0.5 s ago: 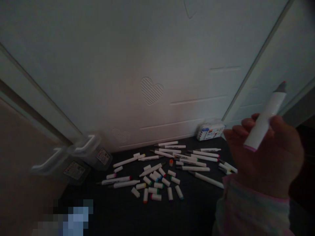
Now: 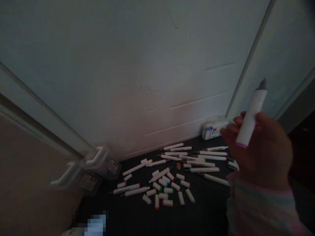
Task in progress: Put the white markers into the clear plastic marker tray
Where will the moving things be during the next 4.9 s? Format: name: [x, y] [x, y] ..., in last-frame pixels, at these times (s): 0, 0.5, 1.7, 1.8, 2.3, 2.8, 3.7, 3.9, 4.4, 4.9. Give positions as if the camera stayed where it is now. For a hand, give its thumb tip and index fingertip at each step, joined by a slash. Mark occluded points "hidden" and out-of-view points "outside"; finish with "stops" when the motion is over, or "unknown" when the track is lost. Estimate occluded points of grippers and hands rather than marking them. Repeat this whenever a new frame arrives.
white marker with pink tip: [251, 115] [235, 118] [188, 127] [187, 127] [191, 126] [195, 125] stops
black-ended marker cap: [144, 161] [144, 161] [144, 161] [144, 161] [144, 158] [147, 162] [153, 170] [152, 169] [143, 171] [145, 171]
right hand: [259, 114]/[248, 117] [241, 117]/[231, 119] [189, 126]/[187, 132] [188, 126]/[185, 133] [192, 125]/[188, 132] [197, 123]/[193, 128] stops

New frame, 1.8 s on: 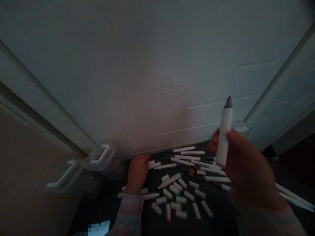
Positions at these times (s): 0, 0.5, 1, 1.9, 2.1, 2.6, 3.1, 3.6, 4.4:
white marker with pink tip: [224, 133] [228, 131] [234, 130] [233, 130] [233, 131] [233, 131] [233, 131] [236, 129] [183, 172]
black-ended marker cap: [152, 163] [152, 160] [155, 164] [163, 174] [162, 173] [169, 184] [154, 175] [153, 183] [149, 218]
left hand: [148, 161]/[151, 159] [150, 163]/[152, 165] [154, 161]/[152, 164] [160, 178]/[162, 177] [159, 174]/[161, 174] [170, 188]/[168, 178] [150, 178]/[154, 177] [158, 172]/[158, 165] [193, 196]/[184, 173]
right hand: [226, 131]/[220, 139] [230, 130]/[224, 138] [238, 129]/[230, 134] [236, 130]/[231, 137] [236, 129]/[230, 136] [235, 130]/[231, 137] [237, 130]/[230, 134] [240, 129]/[233, 132] [185, 192]/[175, 178]

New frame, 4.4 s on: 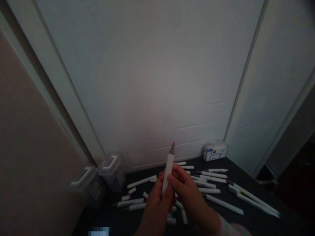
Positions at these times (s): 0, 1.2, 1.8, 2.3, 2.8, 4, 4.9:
white marker with pink tip: [168, 170] hidden [146, 211] [145, 208] hidden [172, 218] [174, 222]
right hand: [167, 179]/[163, 175] [210, 203]/[209, 197] [223, 206]/[226, 198] [220, 206]/[221, 197] [200, 219]/[196, 208] [172, 208]/[170, 218] [173, 214]/[172, 223]

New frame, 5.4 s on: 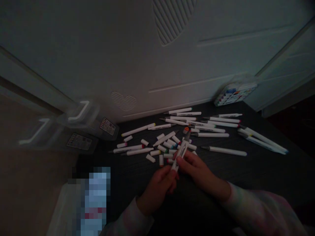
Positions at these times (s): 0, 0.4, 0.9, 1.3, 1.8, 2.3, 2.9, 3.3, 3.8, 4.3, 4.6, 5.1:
white marker with pink tip: [181, 153] [182, 157] [202, 143] [200, 145] [199, 146] [202, 147] [205, 148] [202, 150] [201, 151] [198, 155] [196, 153] [191, 160]
red-ended marker cap: [170, 161] [170, 161] [170, 161] [173, 165] [174, 164] [175, 163] [174, 164] [172, 164] [173, 167] [174, 167] [173, 166] [177, 179]
left hand: [176, 170]/[178, 181] [177, 172]/[177, 183] [168, 168]/[171, 162] [170, 169]/[172, 164] [171, 169]/[173, 165] [170, 169]/[173, 164] [170, 170]/[172, 167] [170, 170]/[173, 164] [173, 171]/[173, 170] [174, 171]/[173, 170] [173, 170]/[174, 166] [125, 149]/[126, 146]
right hand: [177, 158]/[174, 161] [180, 158]/[177, 163] [201, 134]/[201, 143] [198, 136]/[199, 146] [196, 137]/[197, 147] [199, 136]/[197, 144] [205, 134]/[202, 146] [202, 136]/[201, 148] [198, 141]/[199, 150] [195, 144]/[196, 152] [194, 144]/[194, 152] [187, 150]/[189, 158]

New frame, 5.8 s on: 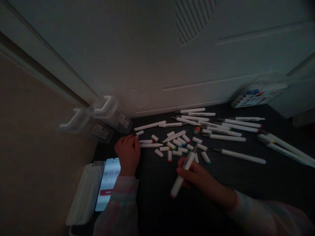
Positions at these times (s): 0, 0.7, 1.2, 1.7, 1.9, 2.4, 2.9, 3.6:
white marker with pink tip: [183, 173] [183, 171] [184, 170] [186, 169] [186, 169] [188, 172] [190, 182] [187, 185]
pink-ended marker cap: hidden hidden [136, 131] [165, 150] [168, 157] [166, 151] [161, 149] [165, 152]
left hand: [136, 139]/[138, 138] [136, 136]/[140, 137] [140, 135]/[141, 133] [166, 150]/[165, 143] [168, 161]/[168, 153] [165, 152]/[166, 144] [160, 146]/[159, 143] [164, 150]/[161, 145]
right hand: [175, 170]/[178, 171] [176, 166]/[179, 167] [177, 165]/[179, 167] [178, 164]/[180, 166] [178, 165]/[181, 167] [178, 168]/[182, 170] [175, 179]/[187, 188] [174, 189]/[186, 195]

